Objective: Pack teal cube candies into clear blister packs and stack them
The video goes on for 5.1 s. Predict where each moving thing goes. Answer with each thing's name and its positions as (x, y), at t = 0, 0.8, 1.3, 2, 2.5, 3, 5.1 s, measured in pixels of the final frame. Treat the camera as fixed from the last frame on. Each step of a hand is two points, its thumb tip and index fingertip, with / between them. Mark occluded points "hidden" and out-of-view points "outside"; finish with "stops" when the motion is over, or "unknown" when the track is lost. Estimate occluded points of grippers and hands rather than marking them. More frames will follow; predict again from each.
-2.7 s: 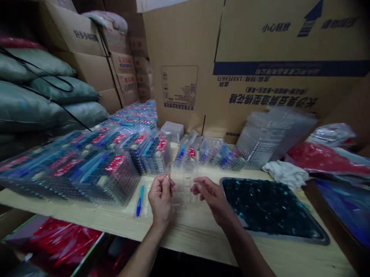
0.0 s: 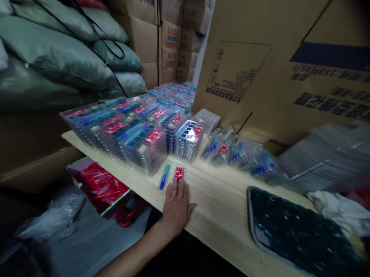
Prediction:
clear blister tray: hidden hidden outside (238, 208) (237, 208) (285, 219) (290, 223)
clear blister tray: hidden hidden hidden hidden hidden (217, 184) (201, 179)

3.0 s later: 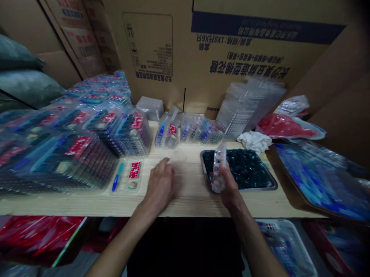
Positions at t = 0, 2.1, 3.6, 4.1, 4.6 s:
clear blister tray: (219, 167) (223, 167) (236, 169) (221, 169) (230, 175)
clear blister tray: (171, 165) (161, 166) stops
left hand: (170, 175)/(174, 174) (188, 179)/(190, 181) (187, 172)/(189, 173) (219, 189)/(217, 190) (218, 187)/(213, 187)
right hand: (219, 165)/(217, 155) (219, 168)/(217, 159) (234, 173)/(229, 161) unknown

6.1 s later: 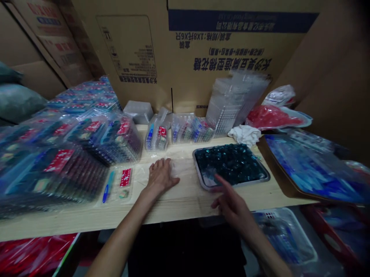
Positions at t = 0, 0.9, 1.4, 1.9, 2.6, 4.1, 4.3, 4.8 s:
clear blister tray: (209, 194) (182, 189) stops
teal cube candy: hidden hidden (203, 170) (188, 176) (186, 187) (186, 173) (186, 171) hidden
left hand: (177, 179)/(170, 160) (189, 205)/(192, 194) (193, 184)/(194, 177) (189, 177)/(187, 172) (186, 190)/(187, 183) (185, 172)/(187, 175) (184, 174)/(188, 175) (181, 179)/(189, 172)
right hand: (218, 197)/(217, 176) (214, 163)/(211, 158) (204, 169)/(202, 167) (190, 181)/(189, 178) (191, 190)/(188, 191) (194, 206)/(183, 197) (194, 203)/(184, 198) (211, 173)/(207, 165)

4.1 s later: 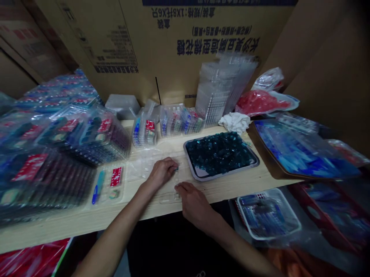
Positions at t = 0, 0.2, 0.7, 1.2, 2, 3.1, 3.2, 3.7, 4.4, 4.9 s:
teal cube candy: hidden hidden hidden hidden hidden (191, 152) (189, 153) (184, 161) (182, 164) (177, 169)
left hand: (175, 165)/(178, 168) (175, 167)/(179, 168) (172, 172)/(179, 164) (182, 168)/(190, 167) (189, 164)/(192, 163) (191, 153)/(189, 148) (189, 156)/(188, 150) (183, 167)/(184, 158) (180, 163)/(180, 160) (178, 170)/(181, 169)
right hand: (186, 197)/(174, 190) (186, 195)/(175, 191) (202, 163)/(198, 156) (201, 159)/(197, 160) (201, 162)/(198, 153) (192, 155)/(192, 157) (191, 158)/(190, 159) (187, 166)/(184, 166) (187, 161)/(184, 161) (192, 198)/(183, 196)

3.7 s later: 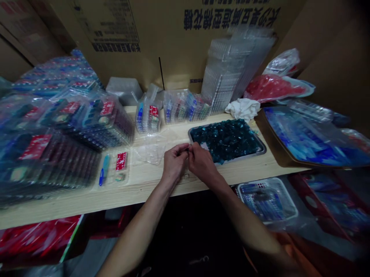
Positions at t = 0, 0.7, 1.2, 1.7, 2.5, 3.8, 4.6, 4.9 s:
teal cube candy: (189, 147) (187, 150) (181, 156) stops
teal cube candy: hidden hidden hidden hidden hidden (178, 146) (183, 160) (183, 160)
left hand: (188, 153)/(189, 145) (185, 149)/(185, 146) (182, 157)/(185, 156) (183, 160)/(189, 157) (180, 160)/(186, 151) (179, 146)/(177, 143) (183, 165)/(187, 163) (186, 152)/(189, 151)
right hand: (192, 153)/(189, 153) (192, 148)/(189, 147) (196, 184)/(188, 182) (196, 183)/(188, 181) (210, 147)/(209, 143) (200, 179)/(191, 176) (198, 186)/(189, 184) (198, 186)/(189, 184)

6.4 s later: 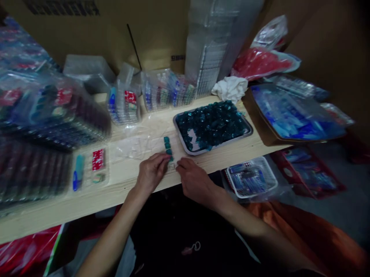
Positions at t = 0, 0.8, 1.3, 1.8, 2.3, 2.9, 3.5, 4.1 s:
clear blister tray: (164, 155) (164, 155) (164, 155) (164, 155) (161, 156) (169, 177) (99, 178) (86, 175)
teal cube candy: (166, 139) (166, 139) (166, 139) (166, 139) (166, 139) (175, 160) (121, 147) (88, 157)
teal cube candy: (168, 145) (168, 145) (168, 145) (168, 145) (168, 145) (175, 166) (113, 158) (87, 165)
teal cube candy: (169, 152) (169, 152) (169, 152) (169, 152) (169, 152) (175, 174) (107, 169) (89, 172)
teal cube candy: (171, 158) (169, 157) (169, 157) (169, 157) (169, 157) (175, 182) (97, 183) (87, 181)
left hand: (169, 161)/(173, 159) (169, 161)/(171, 157) (200, 124)/(196, 121) (166, 160)/(167, 156) (168, 175)/(175, 166) (180, 202)/(180, 198) (73, 206)/(45, 201) (70, 198)/(63, 192)
right hand: (183, 177)/(176, 174) (211, 150)/(208, 147) (199, 129)/(195, 121) (186, 178)/(177, 179) (185, 178)/(175, 179) (193, 177)/(193, 167) (109, 186)/(119, 165) (102, 163)/(98, 153)

